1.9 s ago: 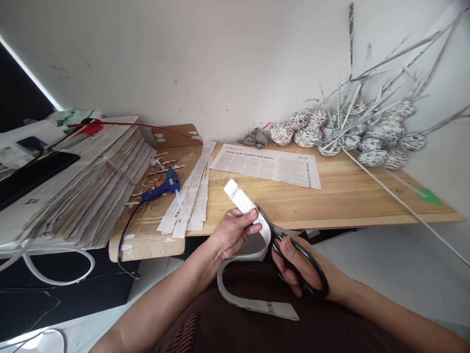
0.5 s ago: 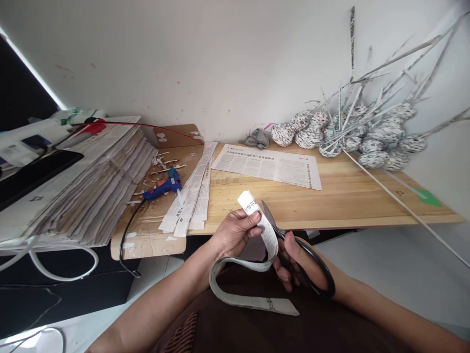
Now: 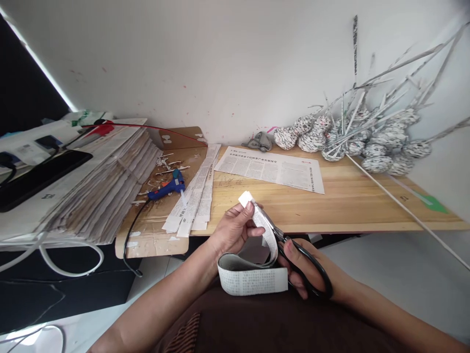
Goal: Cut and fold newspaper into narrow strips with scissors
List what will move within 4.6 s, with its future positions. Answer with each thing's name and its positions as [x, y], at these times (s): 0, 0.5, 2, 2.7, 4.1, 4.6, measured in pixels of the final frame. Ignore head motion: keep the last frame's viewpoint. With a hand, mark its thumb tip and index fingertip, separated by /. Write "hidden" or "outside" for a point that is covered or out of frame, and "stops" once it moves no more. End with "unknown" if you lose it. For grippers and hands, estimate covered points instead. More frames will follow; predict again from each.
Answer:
black scissors: [289, 251] [292, 249] [287, 249] [331, 206] [339, 231] [342, 222]
narrow folded newspaper strip: [250, 265] [246, 283] [249, 285] [208, 101] [197, 190] [200, 191]
left hand: [257, 205]/[260, 206] [268, 214]/[269, 213] [274, 225]/[272, 230] [158, 32]/[161, 42] [211, 178]/[207, 163] [209, 170]/[210, 156]
right hand: [282, 241]/[289, 271] [286, 236]/[279, 271] [284, 237]/[284, 270] [325, 191]/[317, 215] [358, 223]/[328, 247] [358, 212]/[334, 238]

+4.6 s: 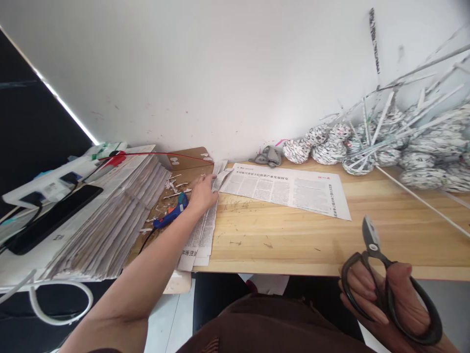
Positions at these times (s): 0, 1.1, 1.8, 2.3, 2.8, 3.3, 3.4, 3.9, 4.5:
black scissors: [382, 275] [373, 271] [395, 240] [393, 217] [400, 216] stops
narrow folded newspaper strip: [202, 222] [200, 207] stops
newspaper sheet with headline: [286, 188] [286, 188] [282, 185] [281, 188] [290, 186] [294, 185] [295, 186] [299, 188] [281, 208]
left hand: [214, 191]/[216, 177] [231, 188]/[233, 181] [250, 195]/[263, 192] [253, 196]/[260, 196] [254, 183]/[259, 181] [257, 181]/[264, 181] [257, 184]/[264, 185] [262, 187]/[268, 188] [260, 227]/[265, 227]
right hand: [405, 260]/[371, 291] [379, 250]/[360, 283] [407, 227]/[378, 251] [391, 222]/[415, 232] [293, 306]/[271, 279] [230, 227]/[227, 207] [228, 270]/[220, 242] [227, 241]/[227, 214] [317, 254]/[330, 251]

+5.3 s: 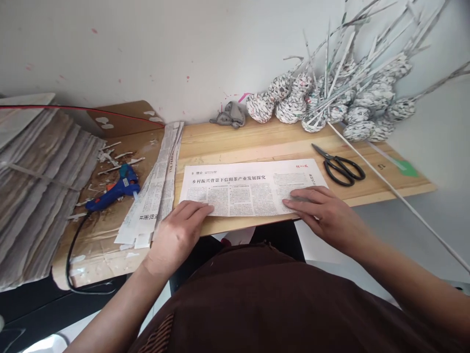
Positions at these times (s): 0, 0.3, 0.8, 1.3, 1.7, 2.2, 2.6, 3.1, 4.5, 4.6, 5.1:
newspaper sheet with headline: [250, 187] [251, 183] [253, 185] [255, 185] [256, 185] [258, 184] [259, 185] [256, 186] [250, 184] stops
left hand: [202, 217]/[216, 210] [195, 203]/[194, 205] [197, 196]/[188, 192] [197, 196]/[189, 191] [191, 196]/[188, 188] [189, 196]/[188, 189] [189, 197]/[183, 187] [187, 196]/[180, 187] [209, 217]/[218, 196] [221, 228]/[225, 198] [227, 231]/[225, 197]
right hand: [297, 208]/[283, 204] [303, 196]/[306, 201] [303, 190]/[310, 198] [302, 192]/[317, 201] [298, 191]/[316, 199] [296, 191]/[315, 199] [301, 194]/[313, 199] [299, 190]/[316, 199] [300, 193]/[315, 198] [301, 193]/[316, 198] [311, 192]/[320, 197]

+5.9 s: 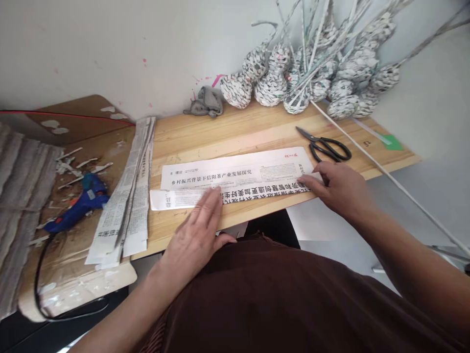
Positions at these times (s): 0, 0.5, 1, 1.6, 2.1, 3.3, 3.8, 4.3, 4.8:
left hand: [231, 234]/[223, 198] [236, 238]/[237, 199] [232, 230]/[250, 194] [233, 223]/[260, 190] [232, 215]/[260, 189] [241, 243]/[234, 192] [197, 241]/[176, 204] [213, 239]/[202, 196] [223, 241]/[208, 196]
right hand: [298, 178]/[314, 183] [301, 177]/[312, 183] [313, 175]/[311, 173] [294, 196]/[283, 176] [262, 223]/[258, 193] unknown

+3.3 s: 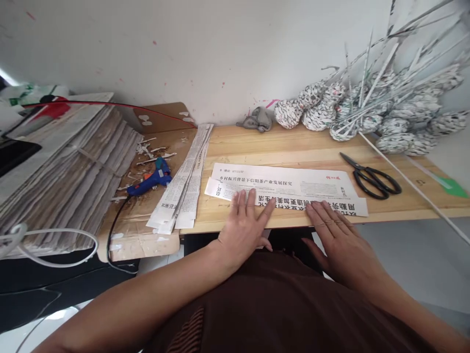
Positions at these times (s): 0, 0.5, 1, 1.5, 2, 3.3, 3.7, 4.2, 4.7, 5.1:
newspaper sheet with headline: [285, 189] [286, 189] [280, 186] [277, 187] [277, 187] [279, 218] [286, 205] [273, 200] [273, 195] [269, 195]
left hand: [271, 249]/[275, 199] [230, 235]/[221, 197] [245, 238]/[248, 195] [259, 241]/[251, 196] [234, 218]/[227, 190] [246, 263]/[253, 265] [192, 182]/[212, 179] [241, 214]/[244, 211] [234, 197]/[225, 200] [226, 195]/[224, 201]

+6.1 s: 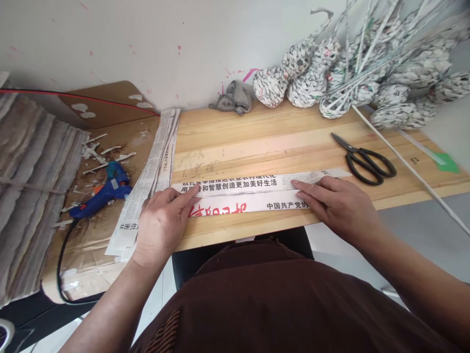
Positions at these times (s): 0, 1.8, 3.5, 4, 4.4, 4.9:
newspaper sheet with headline: [248, 194] [255, 198] [257, 199] [252, 197] stops
left hand: [195, 199]/[197, 188] [173, 211]/[185, 195] [234, 251]/[212, 196] [229, 244]/[226, 200] [229, 238]/[225, 198] [243, 251]/[230, 197]
right hand: [301, 194]/[294, 182] [300, 196]/[292, 180] [299, 195]/[292, 179] [304, 193]/[296, 180] [317, 190]/[311, 181] [322, 190]/[315, 176]

